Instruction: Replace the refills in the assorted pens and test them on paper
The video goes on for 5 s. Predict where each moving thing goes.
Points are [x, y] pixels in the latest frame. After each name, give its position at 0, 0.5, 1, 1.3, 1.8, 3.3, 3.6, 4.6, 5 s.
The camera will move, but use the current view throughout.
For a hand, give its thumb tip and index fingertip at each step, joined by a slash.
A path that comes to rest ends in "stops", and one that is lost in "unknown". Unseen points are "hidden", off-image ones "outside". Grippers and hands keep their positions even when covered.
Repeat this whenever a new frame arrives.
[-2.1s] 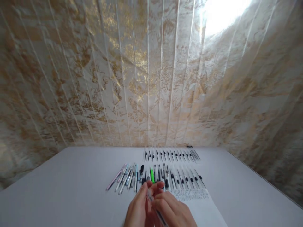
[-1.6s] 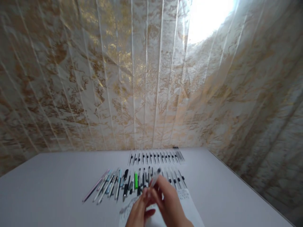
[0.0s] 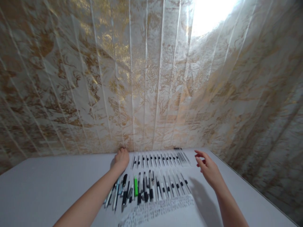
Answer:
left hand: [129, 156]/[127, 152] [127, 159]/[126, 155] [126, 159]/[124, 156] [122, 162]/[122, 159] unknown
right hand: [197, 157]/[194, 152] [195, 157]/[192, 152] [184, 159]/[179, 155] [182, 159]/[177, 155] [178, 161]/[172, 157] [153, 191]/[152, 189] [150, 200]/[148, 201] [148, 192]/[149, 207] [145, 193]/[149, 206]

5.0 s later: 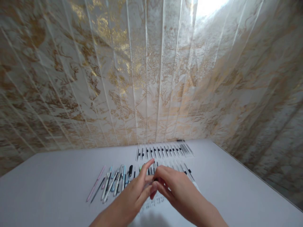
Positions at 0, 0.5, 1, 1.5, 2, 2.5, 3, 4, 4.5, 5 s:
translucent gel pen barrel: [149, 184] [148, 185] [148, 185] [147, 183] [159, 173] [162, 206] [156, 210] [160, 202] [146, 223] [149, 204]
left hand: [156, 183]/[154, 161] [154, 185]/[153, 162] [152, 185]/[152, 162] [151, 183]/[151, 161] [155, 177]/[155, 188] [131, 203]/[135, 212] [129, 209]/[137, 212] [130, 211]/[136, 199] [141, 218]/[140, 196] [156, 210]/[152, 201]
right hand: [151, 181]/[155, 192] [151, 177]/[156, 192] [153, 175]/[159, 188] [152, 175]/[156, 186] [167, 159]/[172, 170] [151, 209]/[151, 208] [147, 212]/[150, 217] [148, 202]/[152, 210] outside [140, 215]/[138, 219]

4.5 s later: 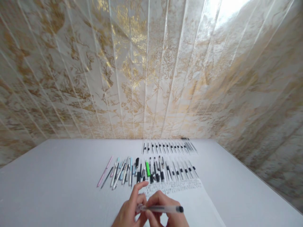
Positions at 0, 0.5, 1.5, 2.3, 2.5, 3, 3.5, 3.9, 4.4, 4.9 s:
translucent gel pen barrel: [161, 209] [166, 191] [197, 145] stops
translucent gel pen barrel: [142, 148] [142, 148] [142, 148] [143, 141] [143, 139] [147, 140] [153, 148] [165, 162] [171, 170] [172, 171]
black ink refill: [144, 148] [144, 148] [144, 148] hidden hidden hidden hidden [160, 183] [172, 176] [173, 177]
left hand: [151, 205]/[148, 186] [166, 199]/[160, 191] [142, 147]/[141, 143] [143, 145]/[140, 142] [142, 144]/[140, 141] [147, 144]/[146, 141] unknown
right hand: [144, 213]/[147, 215] [150, 202]/[149, 206] [192, 147]/[193, 145] unknown

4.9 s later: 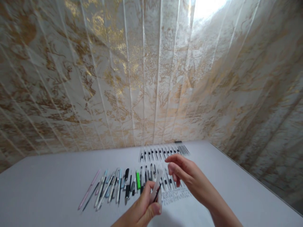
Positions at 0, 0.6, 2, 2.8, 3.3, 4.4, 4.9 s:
translucent gel pen barrel: [157, 185] [163, 193] [142, 187] [150, 180] [152, 181] [148, 177] [148, 177]
black ink refill: [158, 192] [184, 168] [138, 166] hidden hidden hidden hidden
small black pen end cap: hidden hidden hidden [165, 168] [166, 173] [160, 172] [160, 172]
left hand: [159, 203]/[162, 194] [165, 214]/[165, 205] [146, 178]/[148, 173] [148, 186]/[149, 178] [144, 188]/[148, 180] [139, 182]/[143, 175] [139, 182]/[143, 176]
right hand: [167, 164]/[167, 167] [200, 148]/[198, 156] [146, 187]/[147, 188] [166, 171]/[164, 171] [169, 175]/[164, 177] [159, 169]/[161, 177] [158, 169]/[162, 177]

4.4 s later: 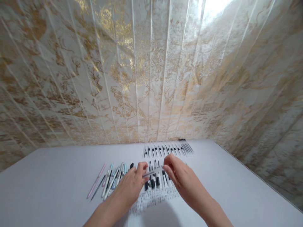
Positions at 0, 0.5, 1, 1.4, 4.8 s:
translucent gel pen barrel: [153, 172] [153, 172] [153, 174] [153, 173] [169, 218]
small black pen end cap: [164, 168] [164, 168] hidden hidden outside
left hand: [143, 176]/[147, 170] [143, 176]/[147, 170] [143, 178]/[147, 171] [142, 177]/[146, 171] [144, 194]/[149, 194]
right hand: [164, 165]/[166, 171] [163, 164]/[167, 172] [163, 162]/[170, 175] [163, 162]/[170, 175] [154, 211]/[151, 211]

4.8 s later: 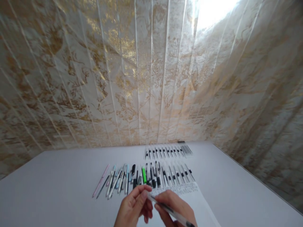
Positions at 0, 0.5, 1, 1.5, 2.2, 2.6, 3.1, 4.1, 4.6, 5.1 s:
translucent gel pen barrel: [169, 211] [195, 143] [191, 149] stops
translucent gel pen barrel: [144, 153] hidden hidden hidden hidden [140, 141] [137, 143] [147, 157] [160, 176] [159, 184]
black ink refill: [146, 154] hidden hidden hidden hidden hidden hidden hidden [158, 201] [175, 170]
small black pen end cap: [189, 224] [192, 135] hidden hidden hidden hidden hidden hidden hidden hidden
left hand: [147, 190]/[151, 192] [148, 153]/[148, 150] [148, 151]/[146, 148] [145, 151]/[143, 148] [146, 149]/[144, 146] [144, 149]/[141, 146] [140, 151]/[139, 148] [150, 153]/[148, 152] [166, 178]/[166, 182] [167, 188]/[161, 194]
right hand: [156, 205]/[154, 206] [191, 146]/[191, 148] [189, 148]/[190, 147] unknown

